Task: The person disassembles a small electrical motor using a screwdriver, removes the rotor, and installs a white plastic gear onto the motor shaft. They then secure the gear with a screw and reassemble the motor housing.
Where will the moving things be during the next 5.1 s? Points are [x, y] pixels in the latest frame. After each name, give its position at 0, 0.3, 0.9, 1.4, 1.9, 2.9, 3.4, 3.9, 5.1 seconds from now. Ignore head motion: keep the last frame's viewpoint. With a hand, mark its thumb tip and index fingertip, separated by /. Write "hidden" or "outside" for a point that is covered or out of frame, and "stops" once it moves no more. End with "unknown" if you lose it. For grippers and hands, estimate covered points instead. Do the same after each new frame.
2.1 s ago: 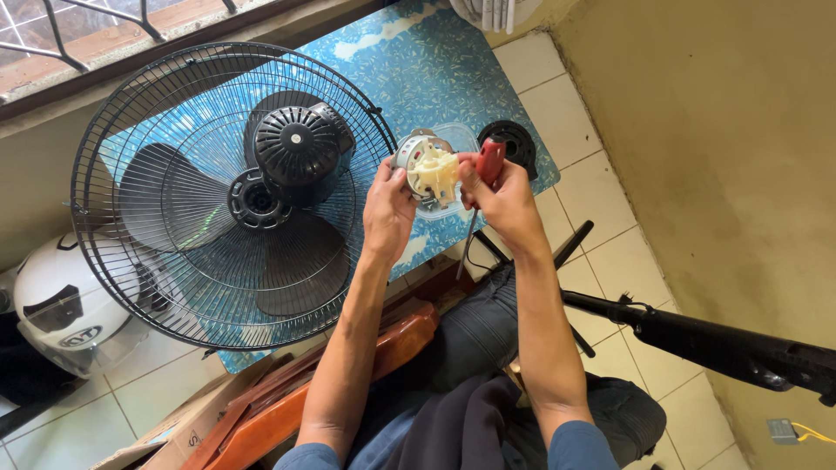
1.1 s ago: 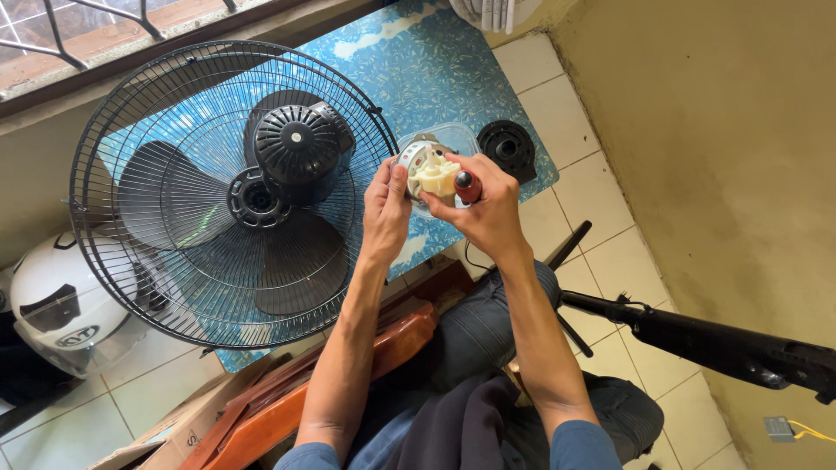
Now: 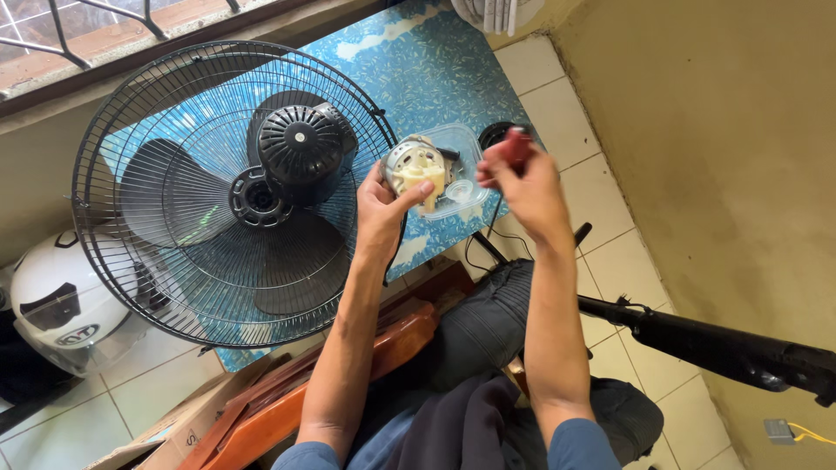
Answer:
silver motor housing with cream plastic gearbox: [415, 171] [428, 181] [426, 181] [421, 186] [422, 191] [415, 178] [411, 173] [414, 173] [422, 173]
red-handled screwdriver: [508, 157] [584, 194] [570, 207] [530, 218] [543, 218] [520, 179] [504, 169] [484, 206] hidden
left hand: [428, 187]/[413, 154] [443, 204]/[431, 163] [439, 199]/[428, 165] [439, 196]/[425, 169] [437, 211]/[428, 174] [433, 194]/[420, 166] [428, 188]/[412, 162] [431, 188]/[416, 162] [442, 191]/[423, 160]
right hand: [489, 151]/[489, 154] [613, 182]/[587, 199] [599, 205]/[574, 206] [516, 212]/[526, 223] [535, 252]/[554, 229] [539, 204]/[616, 159] [542, 199]/[586, 160] [540, 201]/[564, 157] [461, 189]/[464, 172]

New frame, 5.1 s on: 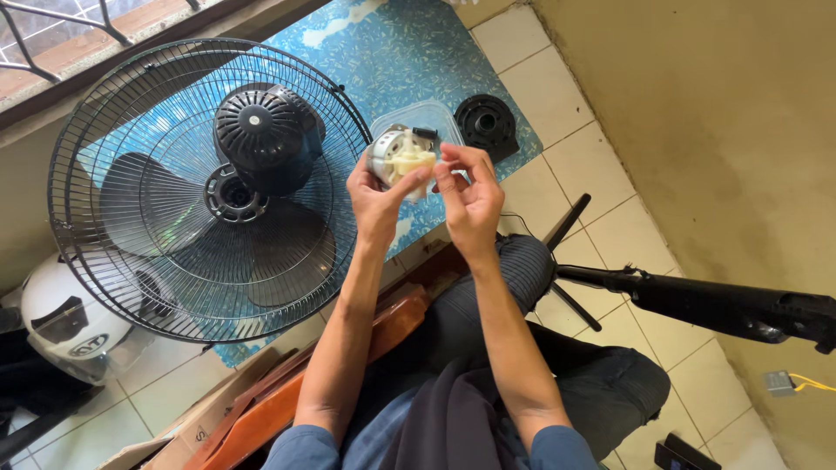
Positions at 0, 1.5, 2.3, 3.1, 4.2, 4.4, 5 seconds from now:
silver motor housing with cream plastic gearbox: [402, 155] [507, 272] [542, 261] [570, 227] [554, 235] [570, 240] [516, 244]
red-handled screwdriver: hidden hidden hidden hidden [440, 220] [456, 247] [551, 216]
left hand: [422, 172]/[402, 142] [511, 297]/[508, 249] [540, 284]/[525, 236] [408, 189]/[400, 183] [437, 244]/[432, 227] [441, 265]/[435, 259] [510, 225]/[517, 211]
right hand: [440, 168]/[443, 151] [525, 264]/[531, 256] [570, 249]/[559, 224] [595, 212]/[586, 198] [579, 222]/[576, 197] [598, 229]/[597, 211] [542, 210]/[523, 207]

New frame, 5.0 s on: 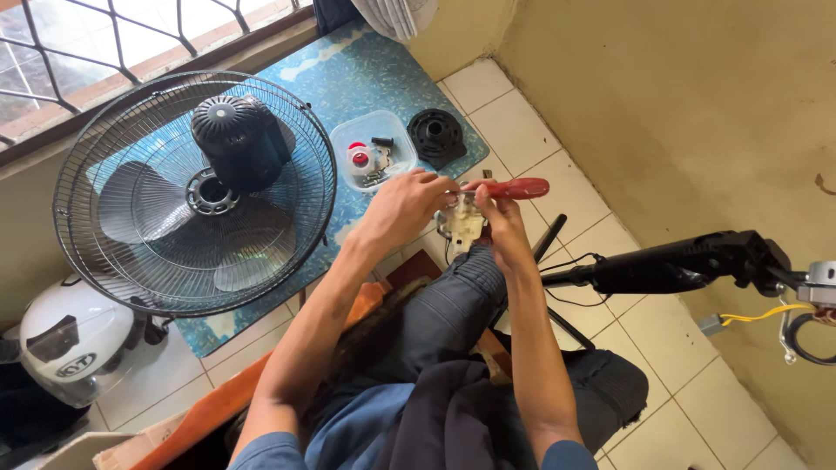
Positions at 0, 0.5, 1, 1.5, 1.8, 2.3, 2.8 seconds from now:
silver motor housing with cream plastic gearbox: [464, 219] [446, 187] [416, 174] [416, 165] [415, 165] [409, 165] [400, 159]
red-handled screwdriver: [486, 189] [478, 172] [525, 166] [518, 182] [515, 181] [496, 183] [483, 169]
left hand: [453, 199]/[456, 187] [460, 221]/[442, 172] [430, 194]/[412, 161] [434, 198]/[416, 150] [435, 196]/[416, 150] [430, 192]/[412, 149] [424, 185]/[401, 145]
right hand: [479, 187]/[466, 189] [483, 168]/[468, 166] [520, 165]/[515, 158] [499, 172]/[515, 168] [494, 173]/[509, 168] [476, 175]/[498, 164] [466, 165]/[486, 156]

